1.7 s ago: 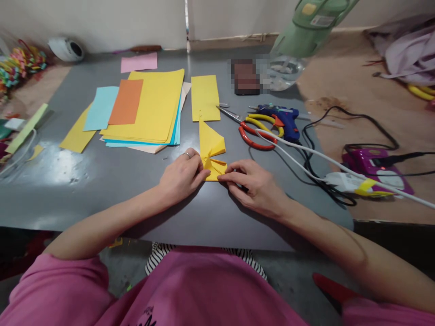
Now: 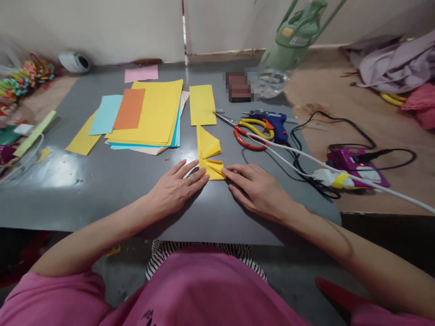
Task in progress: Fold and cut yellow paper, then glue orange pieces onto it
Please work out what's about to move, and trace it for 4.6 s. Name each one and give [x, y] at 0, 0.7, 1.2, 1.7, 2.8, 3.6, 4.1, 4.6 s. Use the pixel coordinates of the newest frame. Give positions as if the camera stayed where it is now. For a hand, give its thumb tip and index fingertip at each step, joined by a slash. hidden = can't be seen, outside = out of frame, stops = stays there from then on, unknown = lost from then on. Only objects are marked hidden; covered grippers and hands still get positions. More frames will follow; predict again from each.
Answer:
yellow folded paper sunglasses: [209, 158] [206, 158] [207, 158] [206, 157] [202, 146] [207, 164] stops
left hand: [191, 185]/[208, 178] [195, 186]/[208, 178] [192, 187]/[208, 180] [191, 177]/[200, 162] [203, 130]/[213, 124] [198, 185]/[203, 182] [200, 194]/[203, 193] [201, 189]/[200, 192]
right hand: [231, 185]/[222, 172] [222, 187]/[217, 173] [224, 194]/[220, 179] [214, 186]/[212, 171] [234, 129]/[222, 135] [225, 187]/[213, 185] [221, 192]/[222, 188] [220, 191]/[222, 191]

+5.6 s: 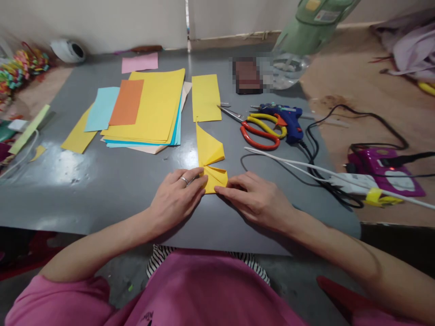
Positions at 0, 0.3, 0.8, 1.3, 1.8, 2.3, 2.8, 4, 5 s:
yellow folded paper sunglasses: [211, 165] [211, 165] [209, 165] [210, 164] [207, 163] [198, 153] [198, 128] [193, 146] [196, 145]
left hand: [203, 189]/[207, 179] [204, 190]/[207, 182] [204, 188]/[205, 184] [203, 189]/[206, 159] [203, 184]/[200, 155] [185, 163]/[205, 131] [199, 118]/[210, 105] [221, 123]/[217, 126] [229, 129]/[216, 132]
right hand: [226, 194]/[215, 190] [227, 195]/[215, 192] [231, 205]/[221, 197] [225, 195]/[222, 186] [224, 189]/[215, 184] [213, 173]/[202, 163] [230, 138]/[229, 118] [218, 144]/[217, 142] [226, 129]/[222, 145]

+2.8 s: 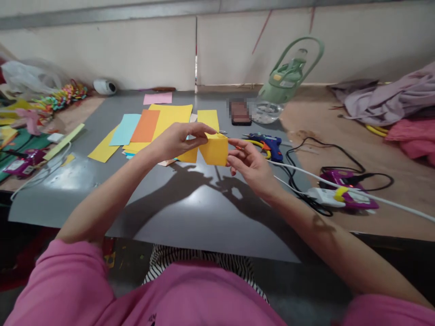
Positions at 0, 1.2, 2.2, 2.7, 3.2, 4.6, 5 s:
yellow folded paper sunglasses: [204, 148] [198, 160] [201, 160] [199, 163] [205, 152] [205, 173] [203, 176]
left hand: [205, 140]/[213, 133] [220, 145]/[218, 147] [226, 150]/[217, 151] [226, 153]/[211, 155] [195, 148]/[192, 150] [198, 180]/[200, 182] [199, 186]/[199, 187]
right hand: [227, 155]/[226, 142] [218, 160]/[217, 159] [224, 150]/[221, 161] [219, 160]/[222, 168] [227, 148]/[225, 157] [217, 179]/[208, 178] [217, 192]/[208, 189]

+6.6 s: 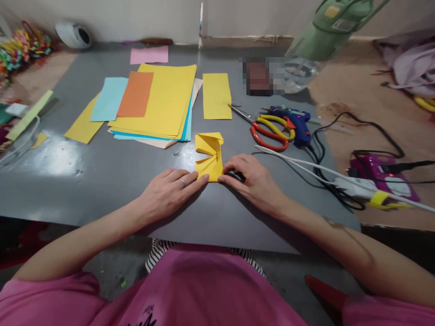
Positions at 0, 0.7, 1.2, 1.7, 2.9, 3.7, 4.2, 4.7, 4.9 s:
yellow folded paper sunglasses: [210, 158] [209, 156] [210, 156] [210, 155] [208, 156] [215, 154] [231, 204] [222, 165] [234, 134]
left hand: [191, 186]/[204, 178] [204, 182]/[197, 179] [201, 172]/[194, 180] [192, 173]/[195, 171] [201, 191]/[205, 180] [212, 179]/[205, 179] [208, 233]/[214, 224] [208, 163]/[204, 168] [217, 116]/[207, 133]
right hand: [220, 176]/[225, 175] [223, 175]/[223, 179] [220, 173]/[230, 179] [219, 169]/[230, 179] [220, 172]/[227, 174] [218, 180]/[218, 175] [227, 237]/[220, 229] [229, 163]/[223, 162] [224, 121]/[226, 132]

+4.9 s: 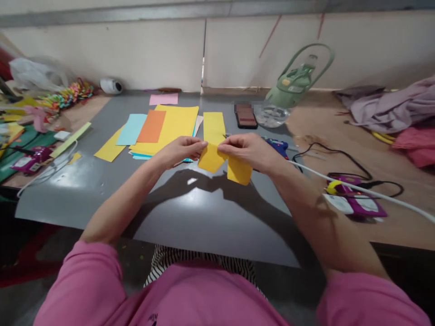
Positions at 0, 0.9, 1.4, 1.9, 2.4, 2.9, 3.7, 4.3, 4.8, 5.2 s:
yellow folded paper sunglasses: [225, 158] [216, 163] [218, 165] [218, 161] [223, 162] [222, 162] [200, 143] [191, 159] [189, 161] [186, 164]
left hand: [212, 145]/[206, 156] [205, 151]/[202, 156] [208, 153]/[201, 157] [209, 151]/[206, 161] [209, 162]/[200, 164] [207, 160]/[205, 159] [203, 132]/[200, 128] [211, 146]/[211, 145] [210, 149]/[207, 150] [203, 134]/[201, 138]
right hand: [217, 148]/[220, 156] [212, 155]/[216, 159] [213, 157]/[218, 162] [214, 155]/[218, 160] [218, 153]/[220, 158] [215, 154]/[219, 159] [213, 144]/[216, 147] [207, 155]/[206, 155] [207, 155]/[209, 164] [203, 159]/[206, 168]

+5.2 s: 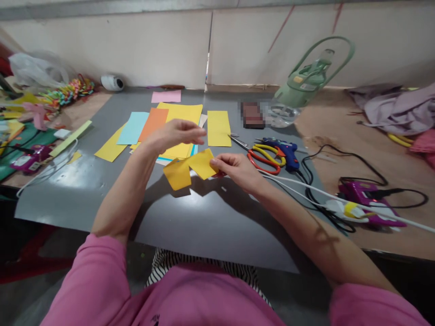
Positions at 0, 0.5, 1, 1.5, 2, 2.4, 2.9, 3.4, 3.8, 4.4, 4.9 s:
yellow folded paper sunglasses: [190, 167] [188, 161] [198, 170] [204, 172] [218, 159] [226, 152] [223, 161] [217, 164] [213, 145] [221, 132] [219, 132]
left hand: [208, 135]/[205, 139] [211, 145]/[206, 148] [221, 154]/[216, 159] [223, 160]/[218, 163] [226, 147]/[223, 150] [214, 146]/[212, 146] [214, 154]/[214, 152] [213, 152]/[208, 154] [204, 135]/[199, 140] [202, 128]/[202, 119] [170, 166]/[171, 169]
right hand: [207, 162]/[210, 171] [209, 159]/[211, 168] [213, 161]/[222, 175] [224, 158]/[227, 169] [237, 149]/[238, 159] [247, 145]/[243, 156] [240, 153]/[236, 154] [232, 166]/[230, 165] [226, 142]/[231, 148] [232, 140]/[235, 125] [213, 191]/[210, 190]

